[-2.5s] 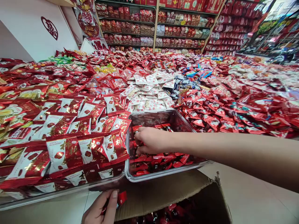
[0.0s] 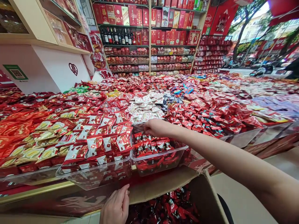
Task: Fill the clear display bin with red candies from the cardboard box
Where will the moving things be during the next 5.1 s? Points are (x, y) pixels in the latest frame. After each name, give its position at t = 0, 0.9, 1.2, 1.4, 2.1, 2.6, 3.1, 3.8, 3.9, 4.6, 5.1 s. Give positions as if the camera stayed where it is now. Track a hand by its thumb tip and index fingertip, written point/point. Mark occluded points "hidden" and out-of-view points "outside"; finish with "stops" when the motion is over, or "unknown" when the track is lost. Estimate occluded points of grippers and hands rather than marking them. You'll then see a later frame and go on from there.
red and black wrapped candy: hidden hidden (178, 220) (171, 211) (169, 203) (170, 190) (167, 188) (173, 158) (168, 136) hidden hidden
red and black wrapped candy: hidden hidden hidden hidden outside outside outside (141, 220) (132, 215) (123, 207) (123, 207)
left hand: (126, 195)/(128, 186) (129, 206)/(134, 196) outside/(169, 198) (164, 203)/(165, 196) (165, 202)/(167, 219) (171, 206)/(164, 185) (170, 201)/(160, 180) (140, 198)/(140, 186) (131, 193)/(130, 184) (123, 191)/(121, 186) (123, 190)/(120, 186)
right hand: (149, 132)/(148, 134) (187, 209)/(183, 211) (184, 222)/(186, 223) (177, 214)/(179, 213) (178, 202)/(179, 204) (181, 193)/(178, 183) (178, 199)/(176, 194) (182, 165)/(175, 158) (173, 141)/(168, 137) (158, 135)/(158, 135) (159, 136)/(158, 135)

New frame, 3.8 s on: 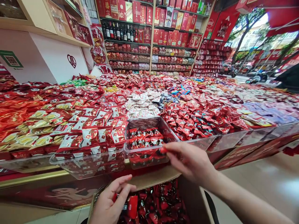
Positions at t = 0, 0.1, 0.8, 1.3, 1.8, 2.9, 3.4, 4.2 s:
red and black wrapped candy: (163, 150) (160, 131) hidden hidden hidden hidden hidden hidden
red and black wrapped candy: (130, 206) (122, 202) (114, 196) (114, 196) (113, 196) (150, 186) (149, 177) hidden
left hand: (130, 186)/(131, 177) (122, 182)/(122, 175) (115, 181)/(113, 177) (114, 181)/(113, 177) (114, 181)/(112, 177) (148, 189)/(144, 177) (143, 183)/(139, 168) (117, 186)/(119, 181)
right hand: (171, 157)/(165, 150) (165, 136)/(160, 132) (152, 131)/(152, 132) (154, 132)/(153, 132) (153, 132)/(153, 131) (158, 193)/(150, 178) (158, 179)/(158, 171) (144, 129)/(144, 131)

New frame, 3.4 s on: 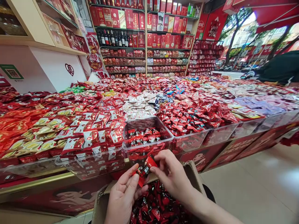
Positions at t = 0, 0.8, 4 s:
left hand: (140, 175)/(137, 164) (118, 184)/(120, 179) (158, 175)/(155, 173)
right hand: (153, 171)/(153, 164) (141, 129)/(141, 131) (161, 164)/(158, 167)

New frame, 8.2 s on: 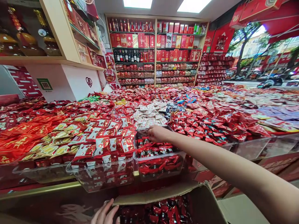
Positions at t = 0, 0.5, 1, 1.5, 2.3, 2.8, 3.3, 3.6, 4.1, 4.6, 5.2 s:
red and black wrapped candy: hidden hidden (176, 223) (170, 216) hidden hidden hidden hidden hidden hidden hidden

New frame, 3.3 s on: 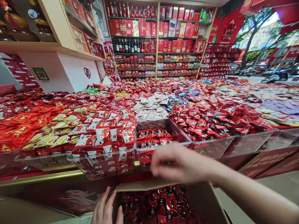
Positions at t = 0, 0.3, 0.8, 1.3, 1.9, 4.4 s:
red and black wrapped candy: hidden hidden hidden hidden (154, 201) (162, 206)
left hand: (119, 206)/(116, 191) (122, 205)/(117, 189) (122, 206)/(118, 190) (148, 223)/(147, 202) (155, 208)/(149, 201) (161, 210)/(158, 203)
right hand: (155, 170)/(151, 174) outside outside (182, 222)/(177, 218) (178, 206)/(178, 208) (166, 215)/(166, 211)

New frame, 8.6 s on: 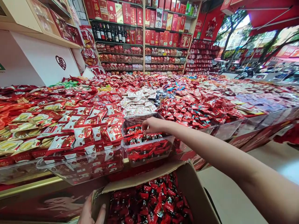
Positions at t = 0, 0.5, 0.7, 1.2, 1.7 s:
red and black wrapped candy: hidden hidden hidden (155, 202) (155, 195)
right hand: (146, 134)/(144, 131) outside/(164, 208) outside/(171, 220) (162, 202)/(163, 201) (162, 195)/(161, 192)

